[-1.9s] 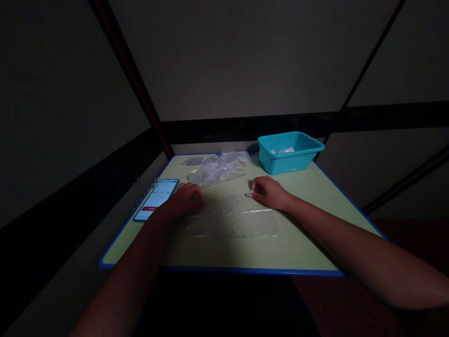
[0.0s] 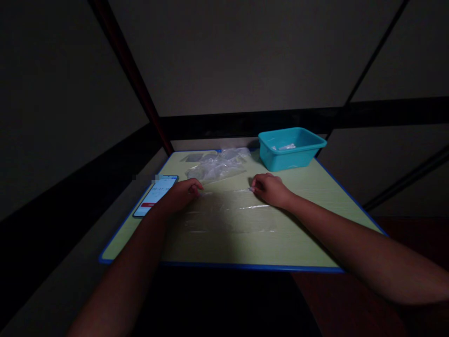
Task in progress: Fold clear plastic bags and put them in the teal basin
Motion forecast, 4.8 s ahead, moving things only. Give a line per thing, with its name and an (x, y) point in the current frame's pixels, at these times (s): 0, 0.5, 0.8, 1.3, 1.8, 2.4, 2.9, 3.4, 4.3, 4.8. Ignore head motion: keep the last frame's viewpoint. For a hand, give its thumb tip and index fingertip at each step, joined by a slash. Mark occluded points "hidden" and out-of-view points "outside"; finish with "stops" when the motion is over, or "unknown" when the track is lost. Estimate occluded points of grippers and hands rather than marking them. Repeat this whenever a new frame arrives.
clear plastic bag: (230, 211) (226, 209) (225, 209) (223, 207) (224, 204) (227, 203) (230, 199) stops
left hand: (196, 192)/(201, 191) (197, 181)/(197, 178) (197, 179)/(197, 178) (210, 198)/(208, 197) (210, 214)/(209, 213) (206, 204)/(204, 207) (205, 196)/(203, 198) (205, 191)/(204, 194) (207, 189)/(198, 194) (207, 189)/(200, 193)
right hand: (254, 188)/(253, 188) (236, 255)/(225, 243) (235, 254)/(222, 242) (233, 248)/(222, 238) (233, 230)/(224, 225) (246, 214)/(245, 210) (254, 198)/(258, 201) (252, 190)/(259, 194) (256, 189)/(260, 191) (258, 192)/(261, 193)

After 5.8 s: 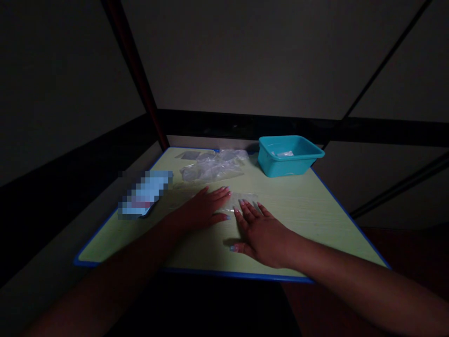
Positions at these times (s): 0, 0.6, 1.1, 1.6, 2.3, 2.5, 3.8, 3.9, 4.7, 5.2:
clear plastic bag: (229, 202) (223, 200) (222, 202) (221, 205) (218, 204) (218, 204) (217, 202) (217, 203) stops
left hand: (228, 217)/(233, 197) (203, 184)/(201, 184) (198, 194)/(191, 194) (194, 205)/(190, 202) (196, 203)/(193, 199) (194, 206)/(191, 203) (182, 194)/(189, 192) (180, 191)/(188, 188) (244, 236)/(242, 199) (232, 221)/(223, 196)
right hand: (229, 248)/(234, 211) (238, 207)/(240, 185) (242, 210)/(238, 188) (241, 209)/(233, 188) (238, 214)/(229, 196) stops

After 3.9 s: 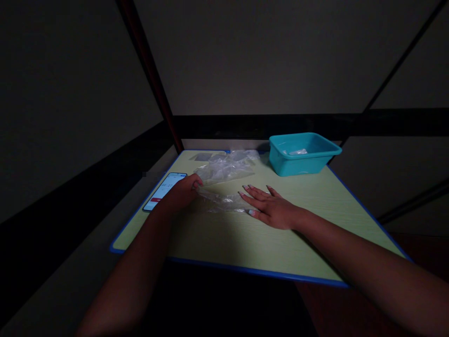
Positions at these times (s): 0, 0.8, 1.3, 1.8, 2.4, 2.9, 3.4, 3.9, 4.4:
left hand: (194, 190)/(201, 187) (255, 233)/(253, 198) (243, 219)/(235, 195) (216, 209)/(206, 190) (265, 222)/(249, 194) (236, 211)/(225, 194) (195, 184)/(187, 174) (274, 221)/(258, 193) (244, 213)/(235, 195)

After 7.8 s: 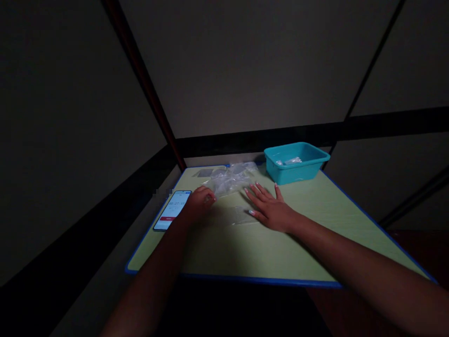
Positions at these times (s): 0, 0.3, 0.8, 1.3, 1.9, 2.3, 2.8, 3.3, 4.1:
left hand: (213, 195)/(214, 198) (211, 209)/(210, 208) (212, 210)/(210, 210) (212, 212)/(209, 211) (210, 208)/(208, 208) (209, 208)/(209, 206) (208, 212)/(210, 207) (208, 208)/(207, 211) (213, 211)/(209, 214)

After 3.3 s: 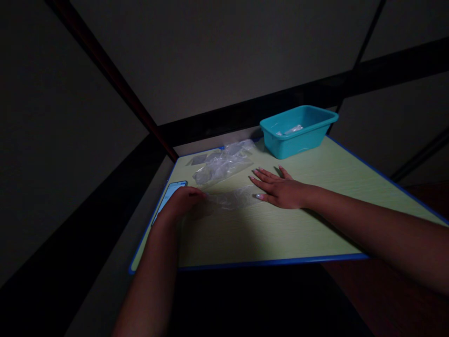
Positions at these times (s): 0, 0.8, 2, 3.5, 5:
left hand: (205, 197)/(206, 200) (212, 199)/(208, 203) (218, 202)/(214, 202) (210, 198)/(208, 201) (208, 198)/(209, 195)

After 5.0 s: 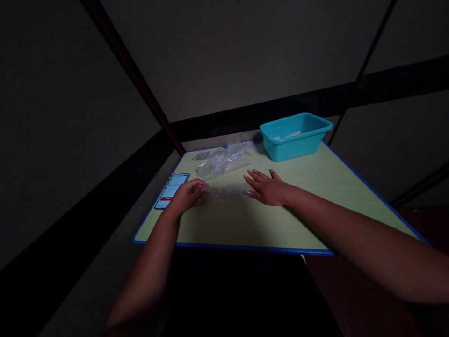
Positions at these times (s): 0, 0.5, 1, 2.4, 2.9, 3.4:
left hand: (205, 190)/(207, 188) (202, 185)/(208, 182) (207, 186)/(209, 185) (207, 193)/(208, 187) (205, 188)/(201, 194) (202, 188)/(194, 197)

